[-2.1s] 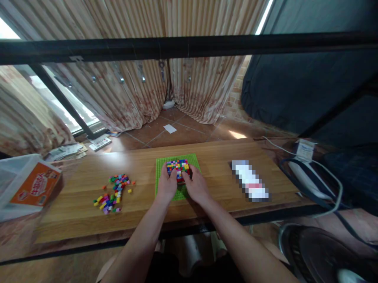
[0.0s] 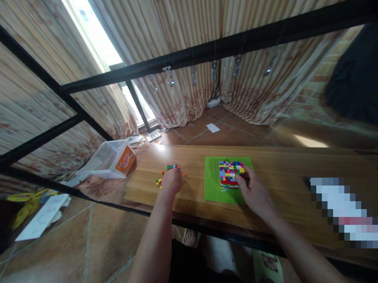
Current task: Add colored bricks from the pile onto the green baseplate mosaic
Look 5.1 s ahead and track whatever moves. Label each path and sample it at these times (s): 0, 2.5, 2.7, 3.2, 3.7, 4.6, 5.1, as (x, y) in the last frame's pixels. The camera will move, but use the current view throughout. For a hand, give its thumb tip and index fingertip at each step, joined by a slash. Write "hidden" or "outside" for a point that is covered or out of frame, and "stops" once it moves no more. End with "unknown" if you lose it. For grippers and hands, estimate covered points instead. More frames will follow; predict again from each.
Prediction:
right hand: (238, 175)/(242, 166) (238, 172)/(234, 172) (239, 172)/(234, 172) (236, 173)/(234, 170) (238, 172)/(237, 165) (236, 170)/(237, 165) (240, 168)/(237, 160)

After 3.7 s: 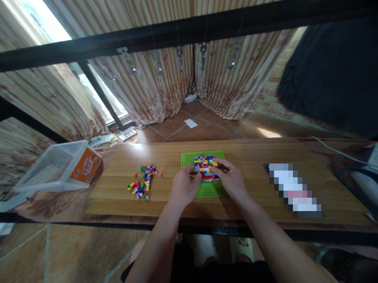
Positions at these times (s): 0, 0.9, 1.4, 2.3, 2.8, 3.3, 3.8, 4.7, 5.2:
left hand: (199, 175)/(199, 173) (199, 176)/(200, 174) (198, 175)/(197, 165) (196, 179)/(197, 171) (196, 177)/(196, 172) (158, 175)/(163, 172) (158, 177)/(162, 178) (210, 172)/(213, 176) (194, 167)/(198, 167)
right hand: (211, 168)/(211, 161) (210, 166)/(211, 160) (214, 163)/(211, 155) (213, 167)/(211, 160) (213, 167)/(211, 160) (213, 168)/(213, 161) (213, 167)/(212, 161) (210, 176)/(207, 171) (224, 163)/(220, 158)

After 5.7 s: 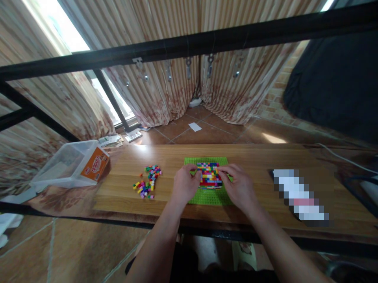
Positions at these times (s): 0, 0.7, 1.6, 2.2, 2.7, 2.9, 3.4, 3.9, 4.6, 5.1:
left hand: (199, 172)/(199, 170) (199, 173)/(200, 172) (200, 174)/(201, 172) (202, 176)/(199, 169) stops
right hand: (220, 172)/(215, 171) (216, 174)/(212, 172) (216, 172)/(218, 168) (216, 170)/(217, 167) (215, 171)/(217, 167) (216, 172)/(217, 166) (215, 172)/(216, 166) (215, 172)/(216, 166) (216, 170)/(215, 167) (212, 170)/(215, 168)

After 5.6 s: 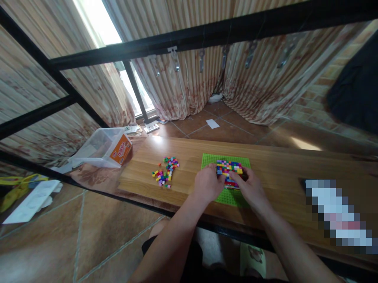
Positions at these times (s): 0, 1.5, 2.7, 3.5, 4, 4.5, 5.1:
left hand: (223, 175)/(217, 171) (163, 174)/(166, 170) (165, 166)/(166, 167) (236, 176)/(238, 179) (219, 165)/(218, 160) (220, 168)/(217, 161) (224, 170)/(218, 161)

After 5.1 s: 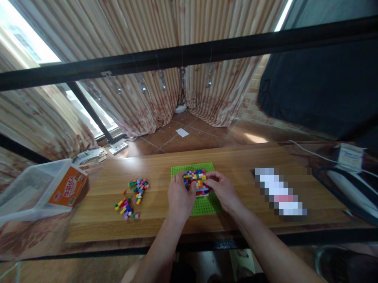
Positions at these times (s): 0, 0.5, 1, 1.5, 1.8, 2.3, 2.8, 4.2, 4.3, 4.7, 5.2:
left hand: (192, 182)/(185, 174) (191, 181)/(185, 173) (194, 179)/(182, 170) (196, 180)/(184, 170) (198, 181)/(187, 168) (197, 183)/(190, 169) (197, 183)/(190, 169) (196, 180)/(185, 168) (188, 177)/(181, 167) (179, 183)/(178, 173) (191, 192)/(191, 183)
right hand: (204, 180)/(205, 178) (205, 180)/(206, 179) (203, 176)/(205, 180) (203, 175)/(203, 178) (201, 176)/(201, 175) (201, 176)/(201, 171) (200, 177)/(200, 171) (205, 174)/(203, 173) (207, 173)/(206, 172) (205, 177)/(205, 174) (202, 178)/(204, 175)

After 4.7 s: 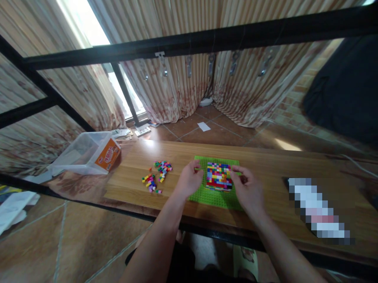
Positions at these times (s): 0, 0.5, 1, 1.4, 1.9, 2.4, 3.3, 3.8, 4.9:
small white brick: hidden hidden hidden hidden hidden hidden (214, 172) (227, 172) (227, 173)
left hand: (202, 171)/(201, 162) (213, 182)/(214, 174) (215, 180)/(214, 172) (215, 181)/(214, 172) (210, 176)/(206, 172) (164, 173)/(163, 171) (217, 177)/(215, 178) (229, 177)/(226, 177) (228, 176)/(226, 177)
right hand: (232, 170)/(231, 169) (228, 171)/(228, 169) (228, 172)/(227, 171) (220, 175)/(225, 169) (223, 175)/(226, 171) (228, 173)/(228, 171) (222, 177)/(219, 175) (229, 176)/(227, 177) (232, 176)/(231, 174)

